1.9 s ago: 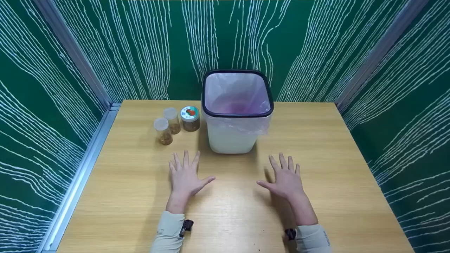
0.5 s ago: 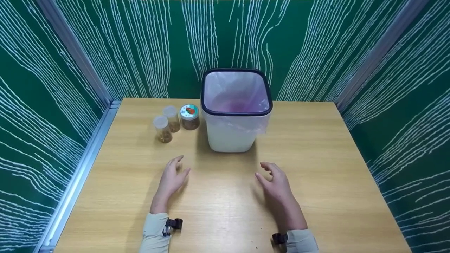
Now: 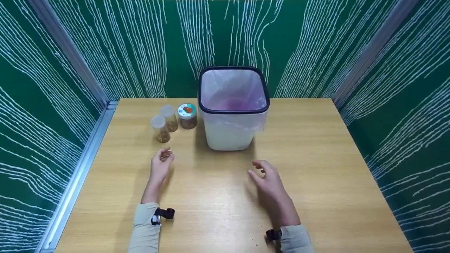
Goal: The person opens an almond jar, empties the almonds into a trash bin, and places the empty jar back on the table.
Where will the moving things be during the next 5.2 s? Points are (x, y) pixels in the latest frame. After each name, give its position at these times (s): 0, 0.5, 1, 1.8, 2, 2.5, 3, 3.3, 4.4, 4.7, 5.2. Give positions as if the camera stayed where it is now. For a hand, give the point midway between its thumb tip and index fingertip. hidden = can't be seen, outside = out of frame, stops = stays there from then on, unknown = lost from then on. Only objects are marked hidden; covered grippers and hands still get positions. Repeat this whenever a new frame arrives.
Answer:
clear plastic almond jar: (161, 131) (161, 131) (161, 131) (161, 128) (162, 131) (168, 138) (180, 152) (191, 159) (224, 164) (229, 165) (232, 168)
translucent plastic jar lid: (158, 122) (158, 122) (158, 122) (159, 121) (161, 124) (167, 130) (180, 144) (193, 150) (237, 161) (243, 162) (247, 165)
brown almonds: (163, 136) (163, 136) (163, 136) (162, 134) (163, 137) (168, 145) (180, 158) (189, 166) (215, 167) (219, 167) (221, 170)
left hand: (182, 151) (172, 142) (166, 133) (173, 130) (175, 133) (182, 139) (193, 153) (202, 159) (233, 164) (236, 165) (239, 167)
right hand: (259, 166) (248, 166) (239, 167) (230, 168) (231, 169) (238, 169) (247, 165) (254, 162) (259, 161) (255, 163) (253, 165)

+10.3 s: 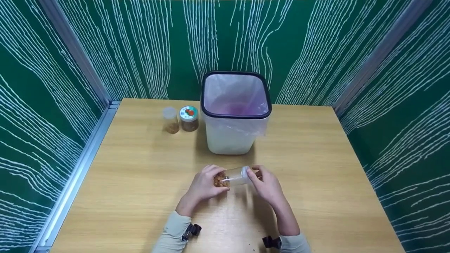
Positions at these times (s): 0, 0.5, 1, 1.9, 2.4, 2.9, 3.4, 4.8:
right hand: (257, 166) (253, 171) (255, 167) (251, 176) (255, 166) (253, 175) (253, 178) (253, 180)

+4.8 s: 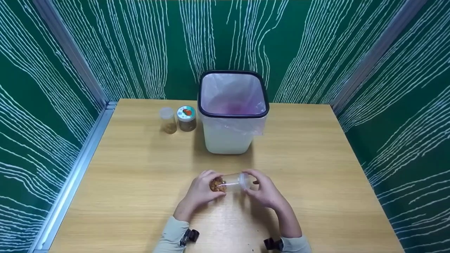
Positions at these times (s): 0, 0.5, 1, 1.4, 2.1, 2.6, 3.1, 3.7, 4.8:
translucent plastic jar lid: (245, 181) (247, 181) (256, 178) (263, 175) (281, 158) (291, 138) (289, 131) (284, 132) (279, 138)
right hand: (252, 179) (254, 179) (264, 175) (272, 172) (288, 155) (300, 135) (298, 128) (292, 130) (289, 136)

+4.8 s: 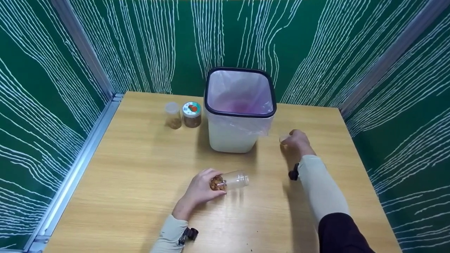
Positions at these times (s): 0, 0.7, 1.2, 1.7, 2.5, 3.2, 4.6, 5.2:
clear plastic almond jar: (229, 181) (230, 182) (231, 184) (232, 184) (233, 184) (230, 169) (205, 88) (214, 84)
brown almonds: (218, 183) (219, 184) (219, 185) (220, 186) (221, 186) (217, 170) (189, 89) (201, 88)
left hand: (234, 182) (235, 182) (236, 184) (236, 185) (237, 185) (233, 170) (208, 92) (216, 88)
right hand: (295, 137) (297, 135) (298, 112) (294, 92) (282, 86) stops

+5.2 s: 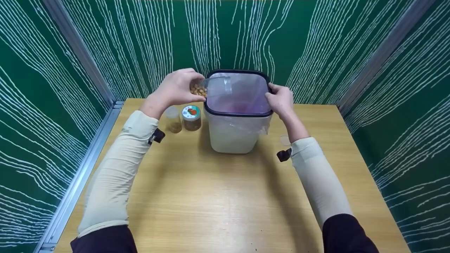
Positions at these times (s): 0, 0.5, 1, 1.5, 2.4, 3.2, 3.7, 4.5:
brown almonds: (199, 91) (204, 84) (207, 87) (212, 89) (214, 92) (217, 93) (220, 94) hidden
left hand: (214, 90) (218, 83) (217, 83) (215, 84) (214, 84) (219, 82) stops

